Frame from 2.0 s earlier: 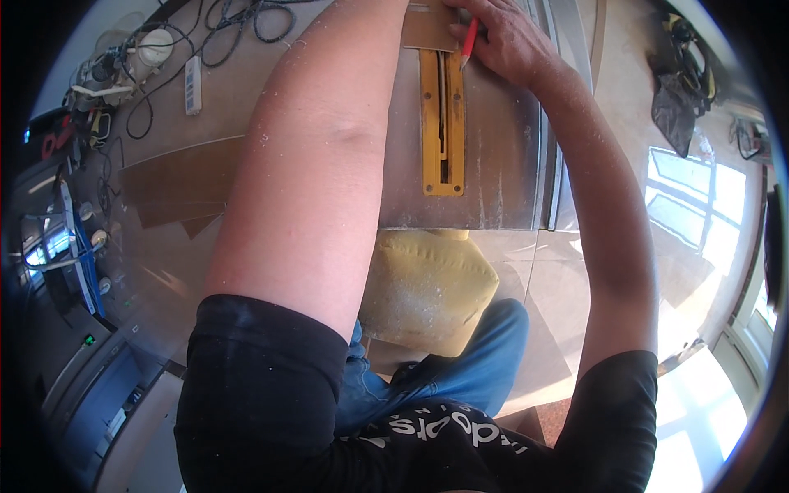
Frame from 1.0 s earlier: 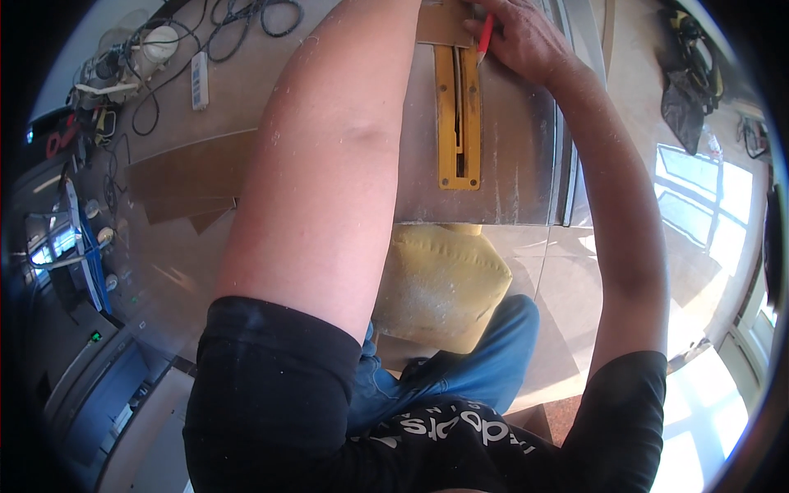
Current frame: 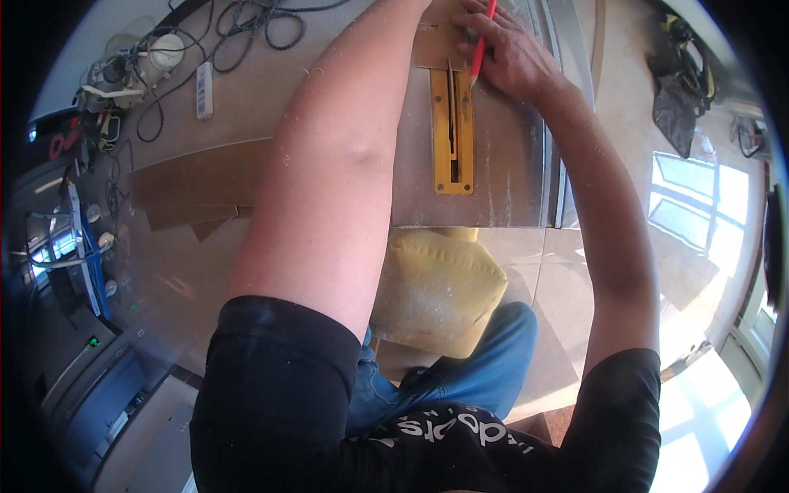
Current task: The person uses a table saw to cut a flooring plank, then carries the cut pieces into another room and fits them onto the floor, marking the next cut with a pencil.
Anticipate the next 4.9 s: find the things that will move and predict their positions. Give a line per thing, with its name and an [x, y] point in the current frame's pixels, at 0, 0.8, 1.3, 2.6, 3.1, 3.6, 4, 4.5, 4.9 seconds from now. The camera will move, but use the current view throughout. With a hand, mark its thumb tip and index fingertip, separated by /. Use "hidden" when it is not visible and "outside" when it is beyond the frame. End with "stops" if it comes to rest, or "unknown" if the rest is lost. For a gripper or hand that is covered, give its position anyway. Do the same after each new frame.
red carpenter pencil: [481, 47] [480, 53] [481, 60] [481, 66] [483, 67] [482, 67] [516, 51] [521, 49] [522, 48]
long notched flooring plank: [441, 33] [440, 34] [441, 40] [442, 37] [445, 38] [444, 36] [447, 14] stops
right hand: [471, 37]/[457, 21] [463, 53]/[458, 30] [465, 58]/[461, 40] [463, 64]/[457, 37] [464, 64]/[458, 37] [466, 66]/[461, 40] [490, 50]/[490, 23] [498, 36]/[500, 32] [497, 36]/[501, 34]

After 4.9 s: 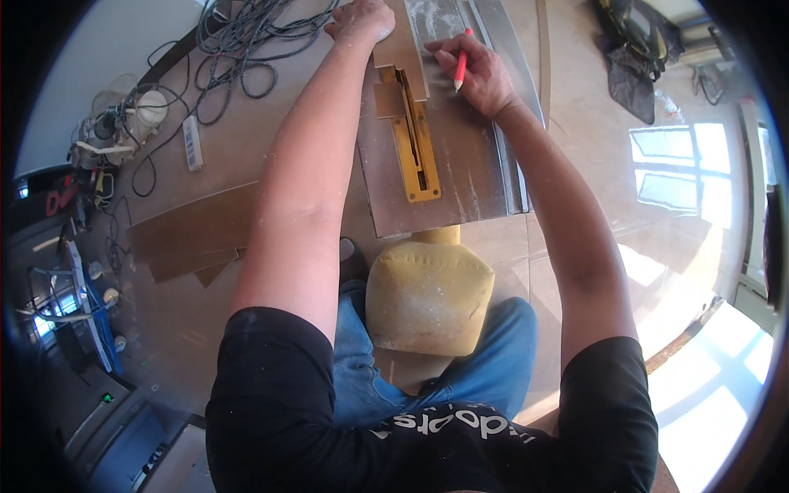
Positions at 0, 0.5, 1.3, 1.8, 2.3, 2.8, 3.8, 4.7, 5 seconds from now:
red carpenter pencil: [462, 62] [467, 65] [500, 46] [466, 102] [479, 424] [289, 238] [316, 150] stops
long notched flooring plank: [397, 41] [403, 38] [338, 44] [474, 221] [262, 349] [230, 236] [266, 170] stops
left hand: [378, 1]/[360, 7] [393, 3]/[367, 7] outside/[311, 9] [463, 263]/[438, 237] [168, 292]/[181, 197] [142, 270]/[143, 253] [190, 219]/[193, 211] [186, 207]/[189, 201] [184, 207]/[187, 203]
right hand: [439, 57]/[443, 54] [445, 58]/[448, 58] [475, 24]/[464, 21] [471, 112]/[483, 54] [459, 425]/[454, 399] [296, 247]/[275, 218] [322, 155]/[320, 144] stops

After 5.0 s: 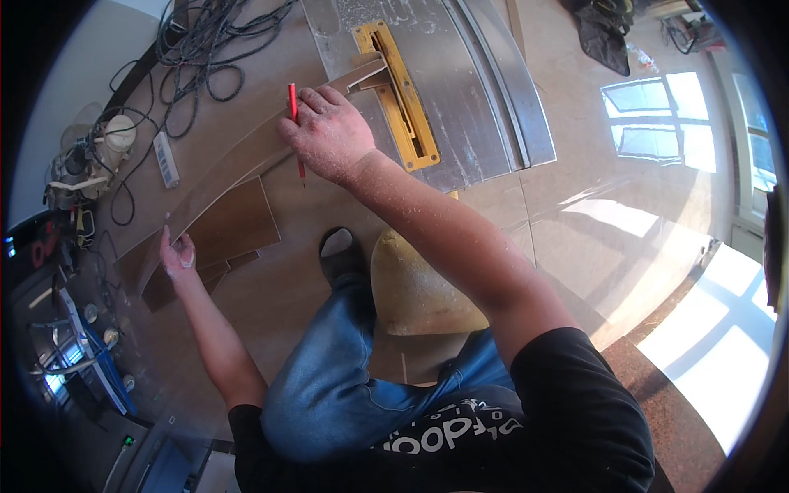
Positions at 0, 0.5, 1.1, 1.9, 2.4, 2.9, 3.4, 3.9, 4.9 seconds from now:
red carpenter pencil: [297, 132] [298, 132] [309, 209] [471, 250] [600, 287] hidden hidden hidden hidden
long notched flooring plank: [242, 166] [241, 165] [247, 156] [239, 157] [179, 138] hidden hidden outside [107, 449]
left hand: [166, 226]/[169, 221] [166, 225]/[168, 220] [152, 247]/[153, 233] [141, 267]/[133, 253] [133, 220]/[126, 200] unknown
right hand: [301, 139]/[297, 125] [302, 139]/[297, 126] [309, 215]/[289, 201] outside [628, 192]/[606, 115] unknown

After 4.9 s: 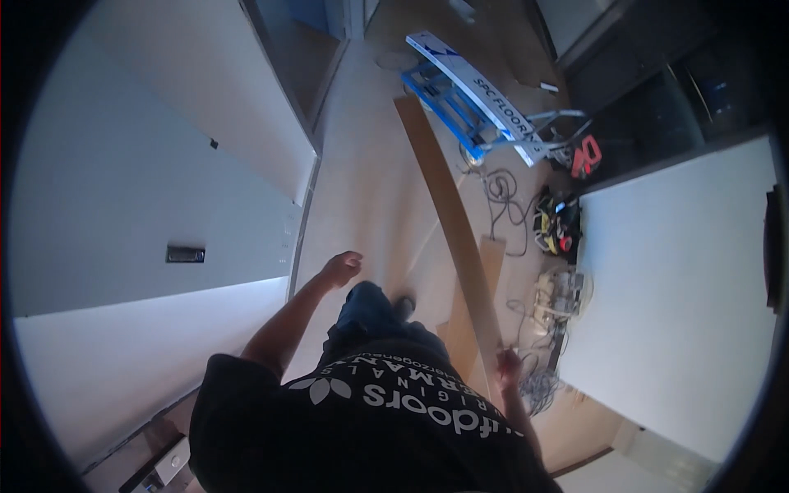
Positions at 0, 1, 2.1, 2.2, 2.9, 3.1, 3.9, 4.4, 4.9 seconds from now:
red carpenter pencil: [505, 362] outside outside outside outside outside outside outside hidden
long notched flooring plank: [456, 234] [472, 1] outside outside outside outside hidden hidden hidden
left hand: [359, 269]/[360, 259] [424, 39]/[421, 28] [305, 8]/[299, 5] [294, 17]/[288, 15] [306, 13]/[299, 14] [313, 17]/[307, 19] [317, 18]/[318, 23] [297, 42]/[298, 48] [210, 32]/[208, 34]
right hand: [502, 347]/[500, 362] outside outside outside outside outside outside outside outside

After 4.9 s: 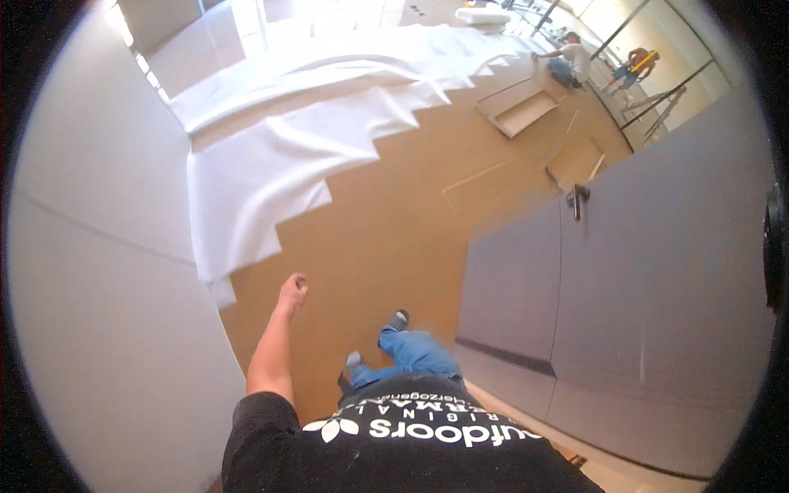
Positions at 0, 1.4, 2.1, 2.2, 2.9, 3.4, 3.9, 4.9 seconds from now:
left hand: [306, 287]/[304, 278] [372, 86]/[369, 91] outside outside outside outside outside outside
right hand: [472, 406]/[473, 406] [492, 74]/[493, 75] [479, 40]/[482, 44] [479, 37]/[482, 40] outside outside outside outside

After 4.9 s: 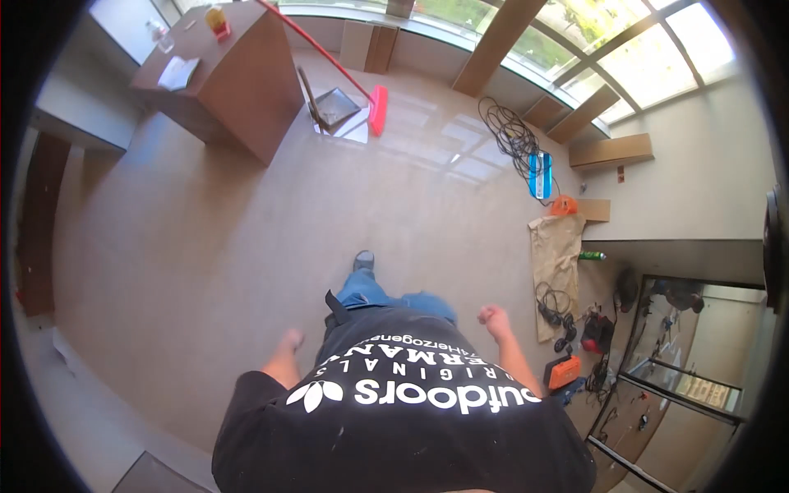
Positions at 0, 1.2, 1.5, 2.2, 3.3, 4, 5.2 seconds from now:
red carpenter pencil: hidden hidden hidden hidden [640, 195] [643, 173] [621, 228]
short grey-backed plank offcuts: [355, 46] [360, 48] [366, 53] [427, 66] [632, 192] [627, 184] [623, 219]
medium brown flooring plank: [613, 152] [613, 152] [613, 152] [613, 152] [613, 152] [615, 151] [626, 178]
left hand: [303, 331]/[300, 329] [356, 34]/[354, 43] [360, 39]/[354, 47] [421, 53]/[418, 56] [620, 116]/[619, 116] [647, 146]/[654, 149] [663, 188]/[665, 189]
right hand: [484, 311]/[482, 317] [514, 107]/[515, 115] [520, 98]/[521, 105] [500, 92]/[497, 103] [639, 189]/[637, 199] [636, 174]/[635, 180] [626, 215]/[622, 223]

